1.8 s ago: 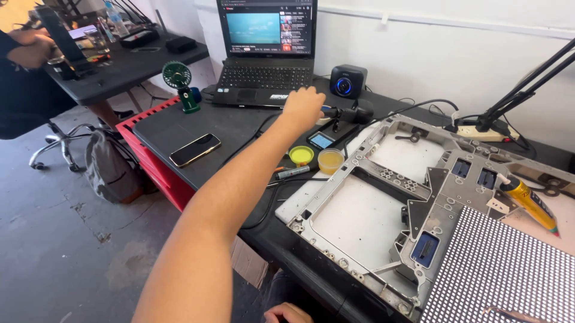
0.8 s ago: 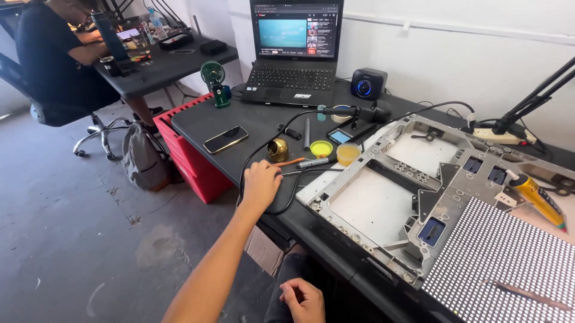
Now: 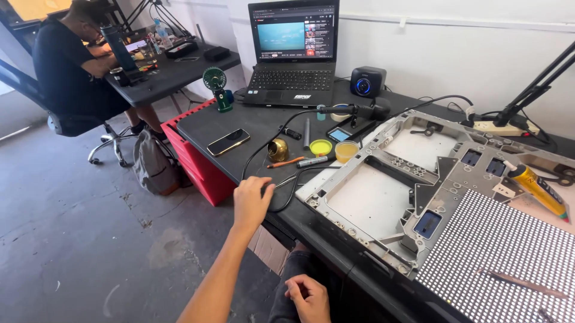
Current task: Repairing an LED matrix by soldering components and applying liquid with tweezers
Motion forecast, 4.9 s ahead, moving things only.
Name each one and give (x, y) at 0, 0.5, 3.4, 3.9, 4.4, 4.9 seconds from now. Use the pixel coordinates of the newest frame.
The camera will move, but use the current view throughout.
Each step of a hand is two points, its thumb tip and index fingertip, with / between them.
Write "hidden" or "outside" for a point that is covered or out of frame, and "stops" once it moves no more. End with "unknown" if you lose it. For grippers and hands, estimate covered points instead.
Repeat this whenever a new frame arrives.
black curved-tip tweezers: (523, 284) (523, 284) (523, 284) (521, 281) (511, 264) (438, 314)
left hand: (273, 186)/(270, 180) (246, 195)/(247, 219) (493, 264)/(482, 253) (547, 289)/(554, 276) (514, 265)/(508, 259) (411, 308)/(409, 303)

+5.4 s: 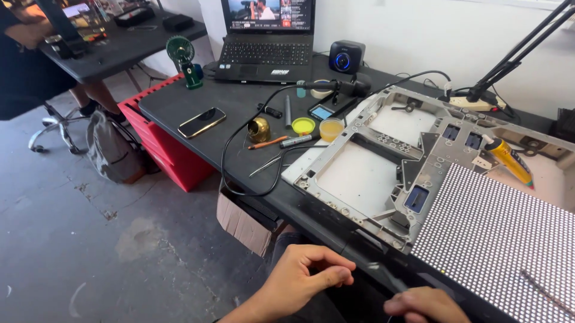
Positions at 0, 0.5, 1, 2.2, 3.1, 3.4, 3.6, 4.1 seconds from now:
black curved-tip tweezers: (400, 287) (473, 277) hidden outside outside outside outside outside
small round tub of amber flux: (332, 130) (332, 130) (332, 131) outside outside outside outside outside
left hand: (349, 273)/(355, 270) (345, 309)/(332, 320) (331, 139)/(330, 107) outside outside outside outside outside
right hand: (407, 316)/(393, 302) (460, 273)/(454, 258) unknown

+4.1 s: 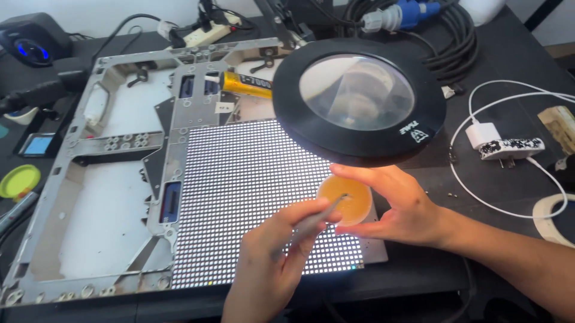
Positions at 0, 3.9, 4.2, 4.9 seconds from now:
black curved-tip tweezers: (307, 224) hidden hidden outside
small round tub of amber flux: (345, 199) hidden (336, 187) (343, 197)

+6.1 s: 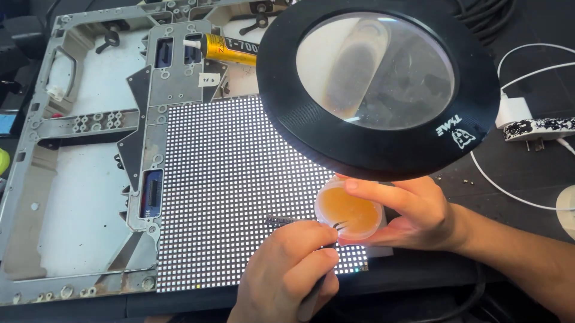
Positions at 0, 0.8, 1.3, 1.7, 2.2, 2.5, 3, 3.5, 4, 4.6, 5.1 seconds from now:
black curved-tip tweezers: (323, 265) (324, 268) (321, 271) (294, 302) (342, 298) (364, 284) (368, 282) (371, 280) (355, 289) (352, 297) (367, 299)
small round tub of amber flux: (349, 211) (350, 212) (349, 211) (350, 200) (353, 200) (357, 206) (360, 207) (360, 209) (359, 222) (357, 221) (346, 197)
left hand: (333, 280)/(330, 255) (332, 276)/(337, 251) (329, 276)/(333, 252) (322, 274)/(318, 281) (347, 286)/(348, 294) (366, 296)/(363, 300) (383, 307)/(379, 300) (371, 305)/(369, 310) (365, 283)/(358, 272) (367, 299)/(358, 281) (373, 321)/(370, 307)
right hand: (345, 241)/(353, 183) (343, 237)/(351, 184) (343, 239)/(351, 182) (344, 240)/(355, 170) (347, 236)/(365, 170) (345, 237)/(372, 177) (348, 241)/(374, 180) (350, 242)/(370, 179) (356, 245)/(360, 199) (353, 249)/(360, 194) (351, 232)/(348, 167)

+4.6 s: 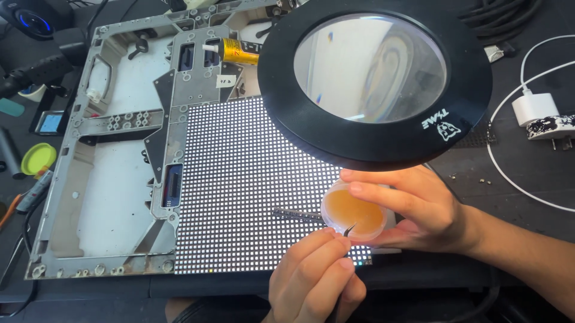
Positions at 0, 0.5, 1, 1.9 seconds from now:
black curved-tip tweezers: (340, 278) (362, 286) (361, 278) (354, 301)
small round tub of amber flux: (355, 212) (347, 190) stops
left hand: (353, 280)/(347, 264) (366, 307)/(365, 294) (373, 300)/(371, 292) (352, 306)/(356, 313)
right hand: (352, 239)/(356, 186) (352, 224)/(350, 161) (451, 306)/(446, 284) (398, 311)/(425, 309)

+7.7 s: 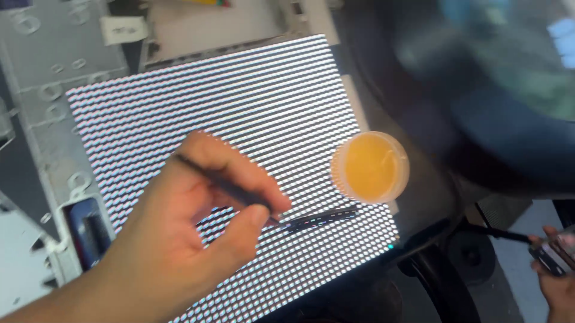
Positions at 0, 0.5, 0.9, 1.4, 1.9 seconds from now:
black curved-tip tweezers: (229, 188) (231, 193) stops
gold-edged smartphone: (557, 251) outside outside outside outside
left hand: (263, 210)/(262, 192) (262, 209)/(250, 186) (251, 203)/(246, 181) (251, 204)/(244, 181) (260, 201)/(255, 188)
right hand: outside/(561, 240) (572, 255)/(570, 232) (537, 246)/(555, 223) (535, 244)/(555, 220) (536, 240)/(559, 223)

